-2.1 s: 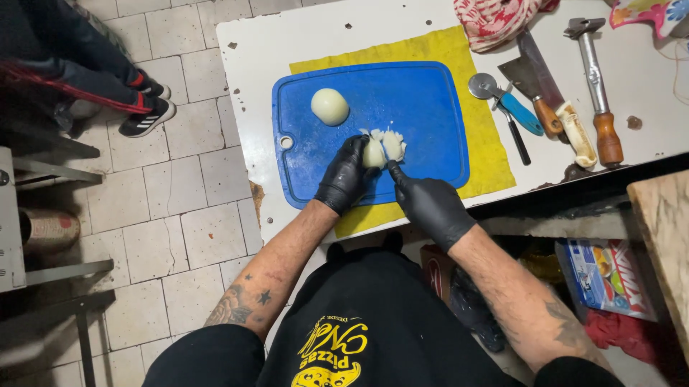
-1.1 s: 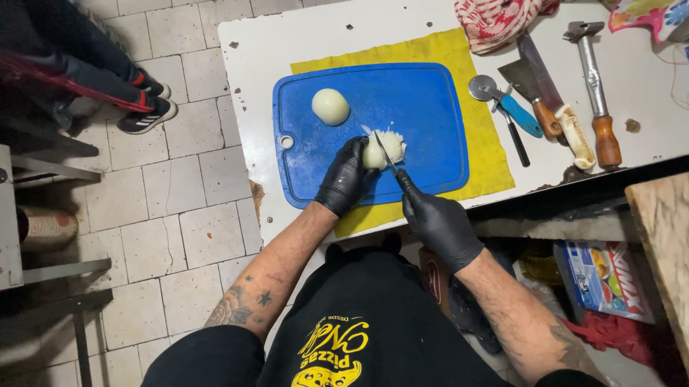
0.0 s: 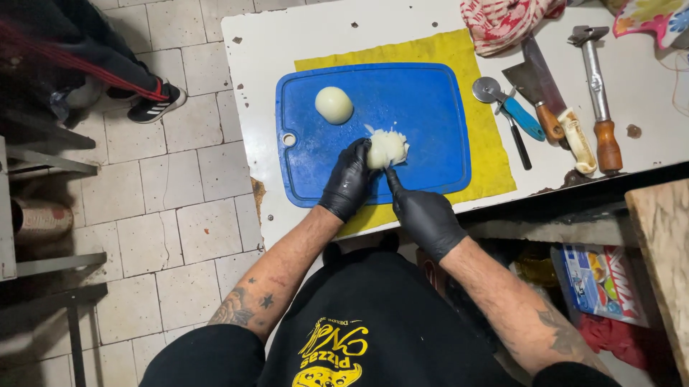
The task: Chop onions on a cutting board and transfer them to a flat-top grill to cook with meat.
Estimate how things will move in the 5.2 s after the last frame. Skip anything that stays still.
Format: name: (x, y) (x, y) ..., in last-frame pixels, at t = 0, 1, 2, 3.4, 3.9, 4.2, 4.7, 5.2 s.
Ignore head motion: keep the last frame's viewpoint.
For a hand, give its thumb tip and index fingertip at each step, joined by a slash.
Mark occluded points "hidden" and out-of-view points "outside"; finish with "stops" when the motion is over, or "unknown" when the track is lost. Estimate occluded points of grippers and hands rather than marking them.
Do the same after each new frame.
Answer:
small black-handled knife: (389, 167) (389, 164) (384, 161) (404, 159) (391, 160) (397, 164) (393, 160) (387, 166)
peeled onion half, diced: (381, 152) (380, 151) (380, 150) (393, 140) stops
right hand: (398, 200)/(388, 165) (400, 200)/(393, 164) (391, 194)/(383, 159) (410, 193)/(409, 161) (396, 197)/(393, 165) (407, 204)/(404, 171) (401, 198)/(399, 164) (396, 202)/(391, 169)

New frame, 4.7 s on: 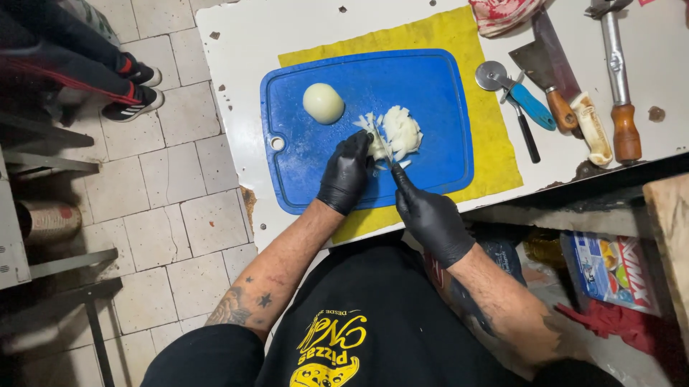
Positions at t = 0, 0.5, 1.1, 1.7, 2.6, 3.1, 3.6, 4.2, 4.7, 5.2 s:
small black-handled knife: (390, 158) (385, 164) (382, 155) (376, 149) (393, 195) (425, 189) (411, 186) (425, 186) (408, 187) (408, 183)
left hand: (366, 160)/(369, 136) (369, 159)/(365, 134) (369, 153)/(367, 137) (366, 152)/(364, 136) (347, 134)/(354, 113) (375, 164)/(366, 159) (381, 163)/(378, 158) (396, 172)/(389, 164) (387, 162)/(387, 161) (384, 158)/(384, 159)
right hand: (399, 198)/(395, 163) (394, 200)/(389, 166) (389, 193)/(385, 157) (382, 182)/(378, 148) (422, 227)/(401, 194) (445, 230)/(431, 190) (428, 227)/(419, 188) (440, 227)/(431, 187) (420, 222)/(414, 188) (423, 217)/(415, 183)

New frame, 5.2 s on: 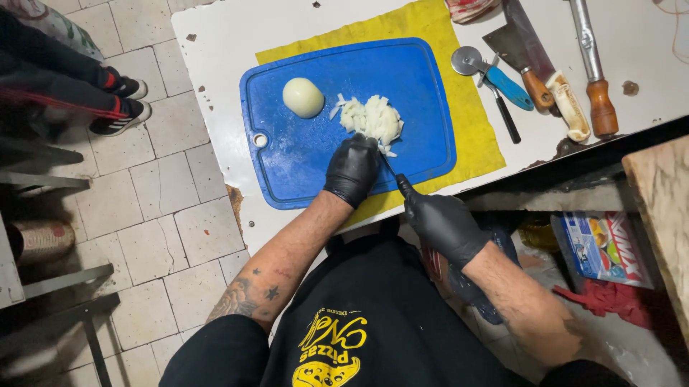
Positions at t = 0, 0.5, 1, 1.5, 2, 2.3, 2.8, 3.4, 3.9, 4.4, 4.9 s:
small black-handled knife: (395, 175) (393, 175) (369, 155) (358, 158) (346, 163) (364, 165) (339, 151) (343, 157) (345, 177) (341, 155) (343, 175)
peeled onion half: (303, 97) (303, 97) (316, 110) (325, 144) stops
left hand: (371, 153)/(372, 154) (349, 128)/(352, 122) (321, 129)/(317, 97) (329, 159)/(322, 125) (327, 156)/(337, 134) (327, 158)/(327, 124) (327, 154)/(334, 125) (318, 153)/(319, 129) (321, 155)/(330, 126) (318, 155)/(319, 130) (322, 158)/(326, 126)
right hand: (411, 207)/(402, 174) (412, 216)/(398, 175) (384, 188)/(373, 157) (373, 190)/(362, 158) (363, 192)/(351, 162) (379, 201)/(368, 167) (353, 181)/(344, 153) (358, 191)/(347, 155) (361, 209)/(350, 178) (356, 189)/(344, 153) (359, 204)/(348, 174)

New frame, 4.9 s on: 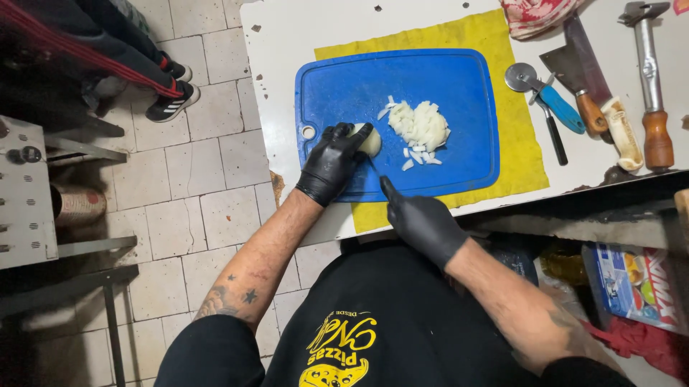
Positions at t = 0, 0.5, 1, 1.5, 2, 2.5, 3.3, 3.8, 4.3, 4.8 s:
small black-handled knife: (380, 176) (380, 156) (371, 156) (381, 157) (371, 154) (381, 162) (367, 158) (379, 160) (373, 154) (376, 180)
left hand: (360, 157)/(370, 126) (358, 154)/(360, 128) (357, 158)/(360, 127) (361, 158)/(358, 129) (361, 160)/(356, 131) (360, 158)/(354, 131) stops
right hand: (393, 208)/(385, 176) (391, 193)/(384, 156) (380, 189)/(374, 153) (393, 196)/(385, 158) (381, 187)/(372, 152) (396, 206)/(386, 166) (379, 190)/(369, 158) (392, 199)/(381, 160) (385, 189)/(374, 151) (389, 215)/(381, 180)

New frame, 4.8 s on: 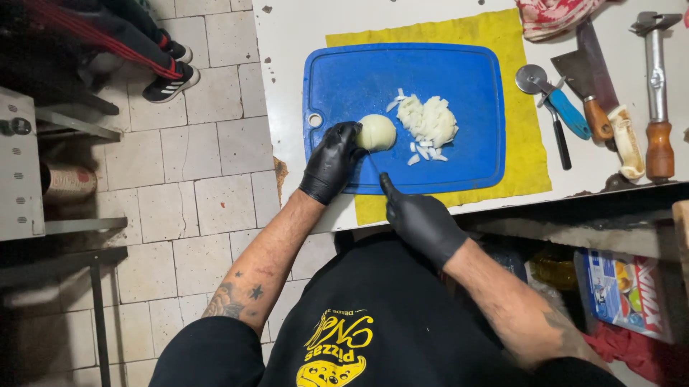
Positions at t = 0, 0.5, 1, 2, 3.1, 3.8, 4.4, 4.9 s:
small black-handled knife: (380, 174) (381, 151) (377, 146) (385, 158) (374, 147) (430, 190) (436, 190) (424, 171)
peeled onion half: (377, 132) (378, 132) (382, 130) (389, 134) (389, 130) (396, 131) (399, 136) (383, 139)
left hand: (363, 151)/(358, 126) (363, 152)/(359, 125) (360, 149)/(361, 126) (356, 151)/(359, 134) (351, 148)/(366, 119) (381, 141)/(405, 102) (393, 141)/(402, 137) (380, 164)/(384, 109)
right hand: (392, 210)/(385, 175) (392, 188)/(384, 147) (386, 183)/(379, 145) (396, 183)/(388, 157) (387, 186)/(373, 148) (441, 230)/(434, 191) (443, 237)/(439, 198) (427, 208)/(426, 171)

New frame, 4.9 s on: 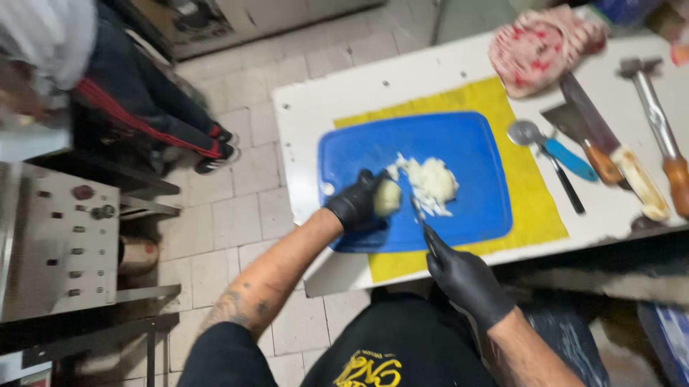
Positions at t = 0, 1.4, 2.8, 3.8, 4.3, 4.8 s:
small black-handled knife: (423, 224) hidden (407, 203) (402, 204) (402, 220) (393, 204)
peeled onion half: (386, 197) (387, 167) (385, 180) stops
left hand: (386, 220)/(385, 171) (390, 181)/(379, 149) (390, 196)/(372, 167) (387, 198)/(369, 164) (381, 194)/(366, 164) (383, 194)/(364, 163)
right hand: (429, 258)/(425, 224) outside (417, 229)/(412, 199) (411, 234)/(403, 203) (416, 250)/(409, 220) (404, 235)/(396, 203)

